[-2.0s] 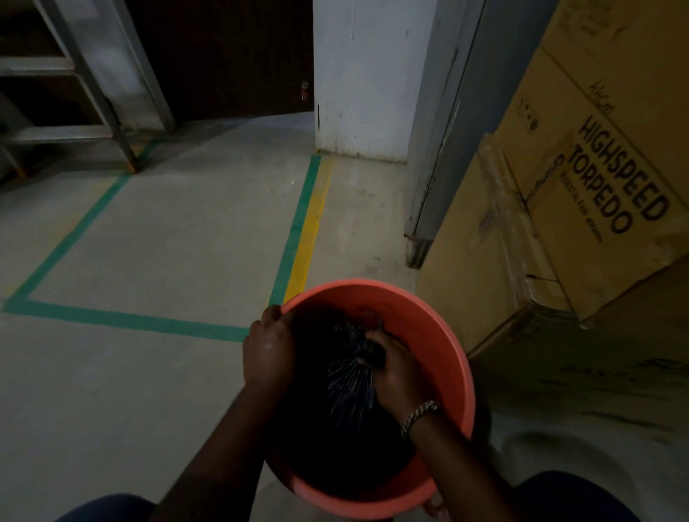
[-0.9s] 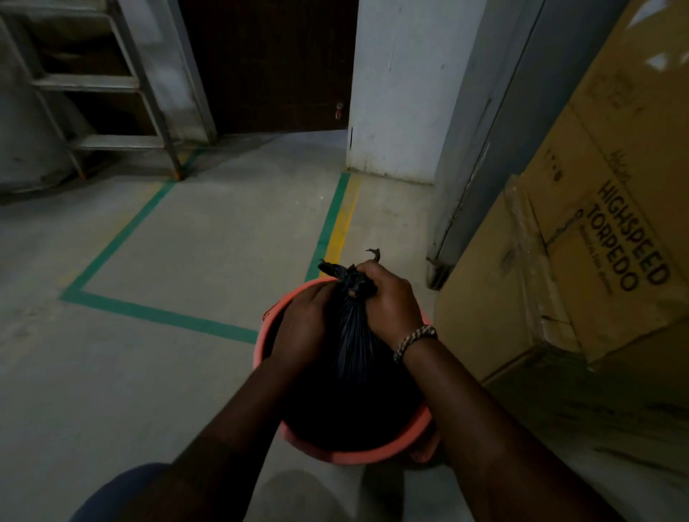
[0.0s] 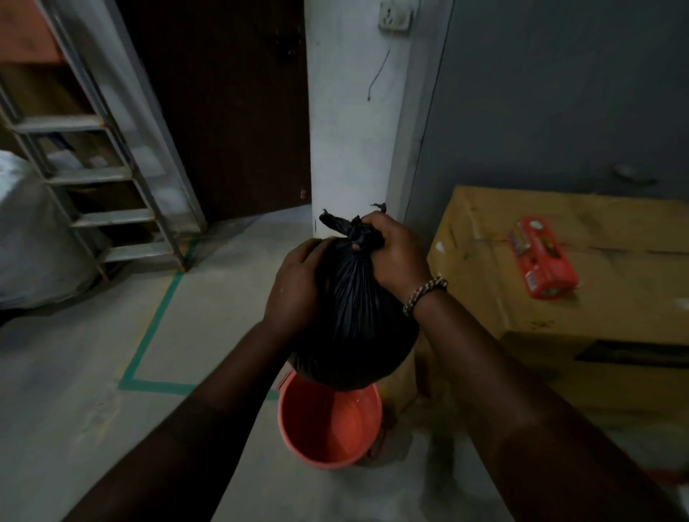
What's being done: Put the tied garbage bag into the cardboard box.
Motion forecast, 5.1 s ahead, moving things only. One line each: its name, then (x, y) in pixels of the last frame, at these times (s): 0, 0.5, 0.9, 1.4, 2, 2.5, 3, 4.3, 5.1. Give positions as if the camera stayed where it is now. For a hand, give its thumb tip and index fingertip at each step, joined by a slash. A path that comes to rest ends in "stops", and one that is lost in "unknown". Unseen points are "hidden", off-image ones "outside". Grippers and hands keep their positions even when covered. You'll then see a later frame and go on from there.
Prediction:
tied full black garbage bag: (353, 312) (459, 264) (687, 370) outside outside outside outside outside outside
left hand: (328, 269)/(331, 239) (372, 197)/(368, 180) (491, 218)/(498, 236) outside outside outside outside outside outside
right hand: (364, 244)/(354, 230) (517, 142)/(512, 111) outside outside outside outside outside outside outside

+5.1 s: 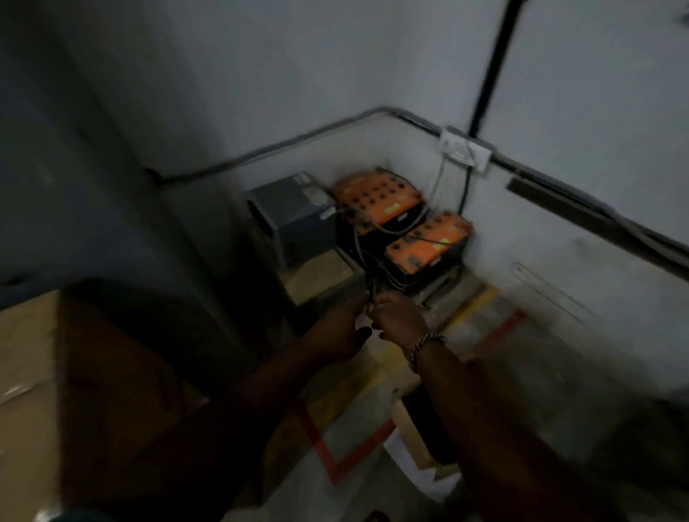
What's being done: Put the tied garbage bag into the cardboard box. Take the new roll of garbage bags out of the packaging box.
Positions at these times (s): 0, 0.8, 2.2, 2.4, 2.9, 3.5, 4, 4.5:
left hand: (364, 328)/(356, 290) outside outside outside unknown
right hand: (364, 309)/(366, 307) outside outside outside outside outside outside outside

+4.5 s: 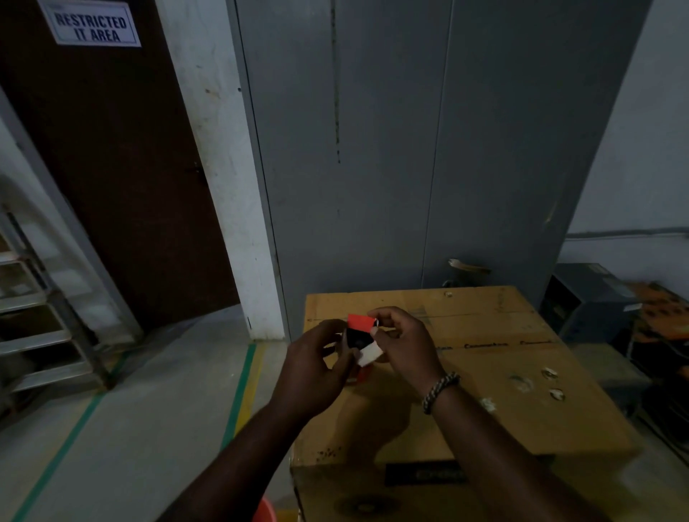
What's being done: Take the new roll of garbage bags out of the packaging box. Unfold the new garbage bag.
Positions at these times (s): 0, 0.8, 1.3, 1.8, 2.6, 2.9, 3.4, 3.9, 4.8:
small red packaging box: (361, 342) (365, 352) (352, 347) (349, 353) (354, 344) (355, 351) (356, 367) (350, 368) (350, 368)
new black garbage bag: (357, 339) (365, 349) (352, 343) (354, 352) (354, 339) (353, 343) (348, 321) (343, 328) (315, 330)
left hand: (357, 347)/(353, 320) (370, 374)/(354, 316) (364, 369)/(350, 327) (365, 374)/(356, 330) (364, 354)/(357, 325) (360, 359)/(357, 331) (371, 398)/(364, 369) (319, 315)/(342, 326) (307, 311)/(304, 295)
right hand: (374, 328)/(369, 314) (379, 321)/(374, 318) (354, 348)/(346, 327) (360, 338)/(358, 343) (369, 323)/(363, 324) (367, 327)/(365, 331) (367, 318)/(360, 317) (357, 334)/(346, 323) (347, 355)/(345, 339)

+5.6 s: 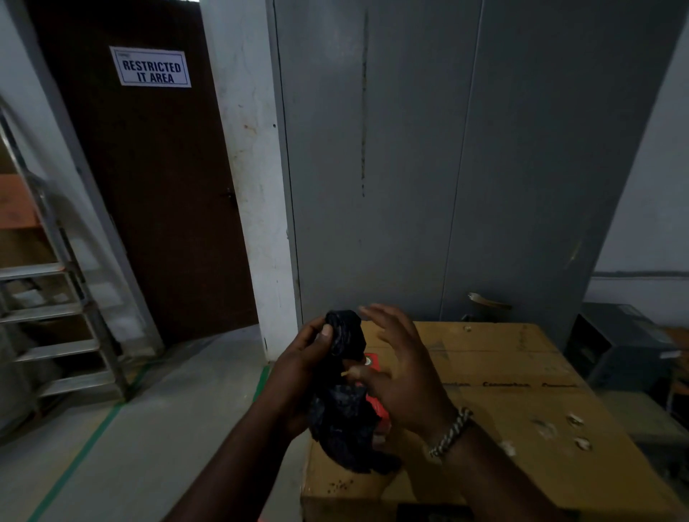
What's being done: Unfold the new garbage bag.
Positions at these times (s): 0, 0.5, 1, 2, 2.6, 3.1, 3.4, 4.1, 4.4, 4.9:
new black garbage bag: (342, 393) (340, 393) (377, 410) (319, 389) (340, 394) (326, 384) (317, 351) (335, 300) (337, 300) (280, 392)
left hand: (333, 329)/(346, 319) (360, 366)/(360, 338) (364, 368)/(353, 326) (327, 325)/(349, 341) (359, 356)/(347, 302) (335, 320)/(332, 294) (316, 290)/(332, 293) (346, 314)/(342, 292) (352, 308)/(349, 290) (305, 301)/(303, 316)
right hand: (355, 367)/(357, 318) (376, 321)/(374, 306) (372, 322)/(362, 331) (337, 366)/(336, 312) (365, 311)/(374, 305) (348, 344)/(359, 329) (341, 349)/(340, 340) (365, 282)/(362, 282) (361, 272)/(365, 259) (316, 294)/(312, 271)

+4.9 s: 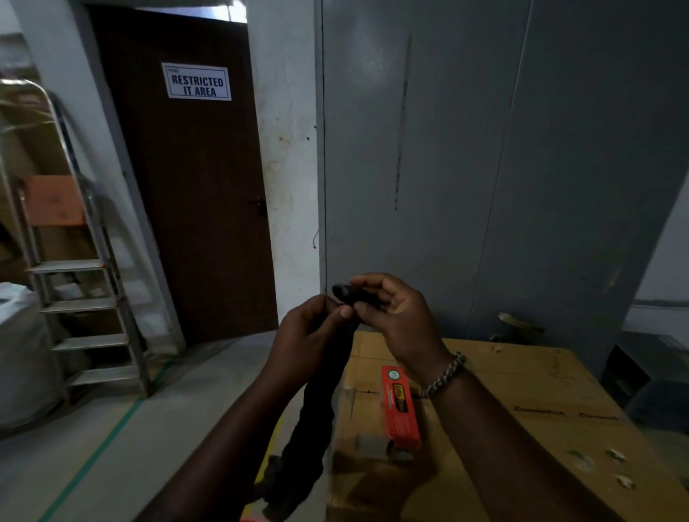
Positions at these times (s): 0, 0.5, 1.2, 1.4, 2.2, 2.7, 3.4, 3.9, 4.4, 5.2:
new black garbage bag: (321, 398) (314, 403) (307, 401) (309, 398) (344, 360) (336, 361) (338, 359) (322, 346) (336, 334) (344, 310)
left hand: (348, 310)/(345, 325) (319, 314)/(315, 269) (309, 295)/(315, 295) (312, 293)/(318, 294) (321, 289)/(329, 297) (307, 276)/(305, 295) (299, 321)/(296, 304) (263, 279)/(264, 294) (271, 303)/(270, 285) (250, 307)/(257, 249)
right hand: (358, 304)/(355, 281) (329, 288)/(336, 297) (337, 301)/(333, 298) (331, 305)/(333, 294) (371, 286)/(380, 297) (400, 276)/(398, 294) (410, 273)/(416, 296) (424, 286)/(429, 303) (428, 311)/(429, 275) (462, 297)/(449, 288)

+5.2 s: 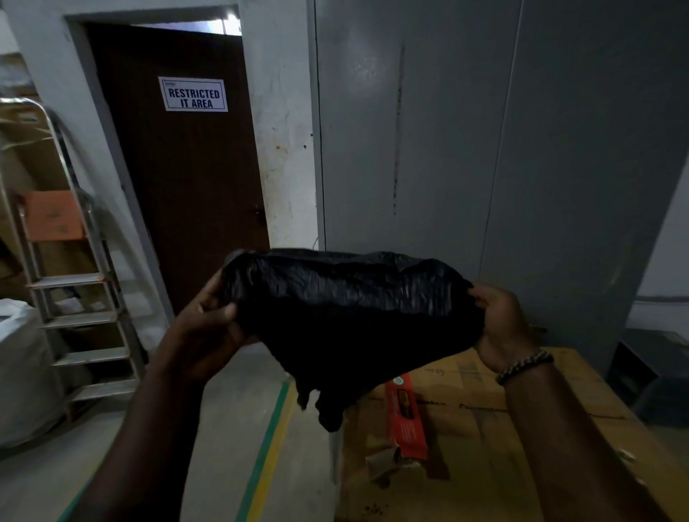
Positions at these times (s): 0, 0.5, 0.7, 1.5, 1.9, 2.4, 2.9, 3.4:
new black garbage bag: (347, 317) (344, 339) (347, 349) (320, 341) (322, 347) (316, 327) (351, 354) (351, 342)
left hand: (252, 317)/(258, 259) (233, 295)/(245, 289) (224, 281)/(229, 274) (214, 287)/(213, 286) (209, 279)/(218, 274) (226, 303)/(192, 253) (212, 305)/(205, 298) (246, 329)/(225, 279)
right hand: (464, 300)/(451, 291) (464, 299)/(455, 295) (466, 290)/(457, 296) (512, 288)/(508, 286) (446, 337)/(468, 276) (491, 324)/(479, 307) (475, 312)/(471, 304) (508, 314)/(501, 300)

